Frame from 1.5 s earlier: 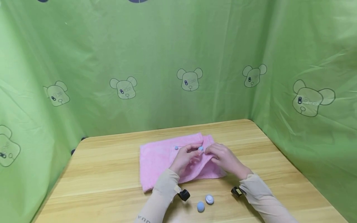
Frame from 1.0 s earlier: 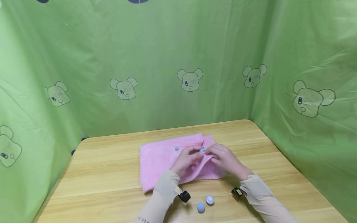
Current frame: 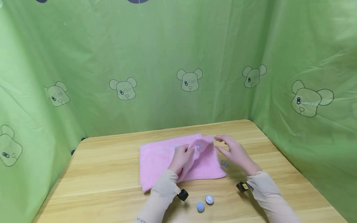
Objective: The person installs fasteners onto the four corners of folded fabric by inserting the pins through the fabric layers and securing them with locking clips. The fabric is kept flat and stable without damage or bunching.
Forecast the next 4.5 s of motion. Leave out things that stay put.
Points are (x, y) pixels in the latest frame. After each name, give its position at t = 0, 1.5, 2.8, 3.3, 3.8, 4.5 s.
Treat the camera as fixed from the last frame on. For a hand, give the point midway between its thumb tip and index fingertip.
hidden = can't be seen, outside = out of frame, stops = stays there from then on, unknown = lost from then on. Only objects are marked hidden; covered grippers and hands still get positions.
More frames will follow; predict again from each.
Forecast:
round blue fastener clip: (199, 147) (181, 144) stops
left hand: (203, 148) (187, 150) (213, 179) (210, 175) (206, 164) (205, 154)
right hand: (224, 142) (235, 165) (236, 165) stops

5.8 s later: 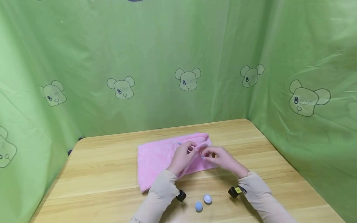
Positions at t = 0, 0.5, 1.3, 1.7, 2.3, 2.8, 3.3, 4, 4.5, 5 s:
round blue fastener clip: (199, 206) (199, 206) (199, 206) (199, 206) (199, 206) (199, 206) (199, 206) (199, 207) (198, 204) (196, 178)
left hand: (207, 148) (211, 150) (211, 151) (213, 155) (213, 155) (214, 157) (208, 169) (208, 207) (208, 204) (207, 178)
right hand: (211, 157) (212, 153) (212, 147) (211, 151) stops

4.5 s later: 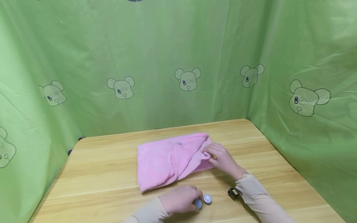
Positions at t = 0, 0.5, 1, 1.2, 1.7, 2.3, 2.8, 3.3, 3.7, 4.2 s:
round blue fastener clip: (198, 204) (196, 178) (193, 151) (194, 147) (196, 147) (197, 148) stops
left hand: (208, 204) (206, 178) (204, 150) (204, 146) (206, 146) (207, 148) (208, 149) (209, 150) (211, 152) (208, 149)

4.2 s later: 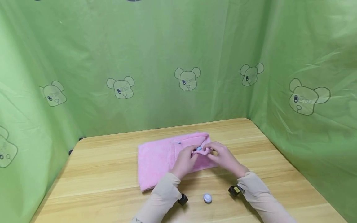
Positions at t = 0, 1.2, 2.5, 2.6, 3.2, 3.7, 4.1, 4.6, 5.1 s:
round blue fastener clip: (199, 149) (183, 145) stops
small blue fastener pin: hidden (221, 161) (221, 162) (221, 162) (221, 162) (220, 161) (211, 160) (206, 160) (205, 158)
left hand: (207, 148) (185, 148) (211, 159) (212, 162) (209, 166) (207, 161) (204, 155) (206, 155) (208, 155)
right hand: (213, 151) (226, 147) (229, 162) (229, 163) (229, 163) (228, 161) (219, 160) (214, 159) (213, 157)

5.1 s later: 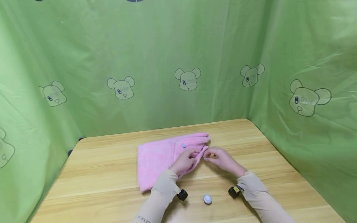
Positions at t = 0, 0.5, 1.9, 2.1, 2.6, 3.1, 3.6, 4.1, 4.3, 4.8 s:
round blue and white fastener clip: (208, 199) (208, 199) (208, 199) (208, 199) (208, 199) (208, 199) (203, 183) (196, 163) (193, 158) (193, 151)
left hand: (208, 156) (210, 156) (213, 165) (213, 172) (218, 199) (218, 200) (214, 185) (207, 165) (205, 159) (206, 150)
right hand: (213, 158) (212, 149) (213, 155) stops

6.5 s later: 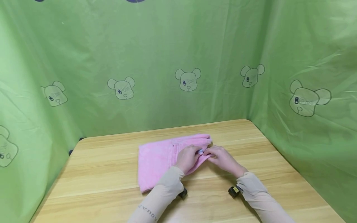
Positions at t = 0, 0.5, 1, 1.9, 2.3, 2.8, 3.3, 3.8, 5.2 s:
round blue and white fastener clip: (201, 152) (201, 153) (202, 154) (202, 155) (203, 157) (205, 161) stops
left hand: (210, 151) (210, 153) (203, 150) (156, 143) (148, 153) (152, 159) stops
right hand: (213, 156) (213, 156) (214, 156) (214, 158) (216, 160) (218, 164) (210, 142) (189, 138) (197, 145)

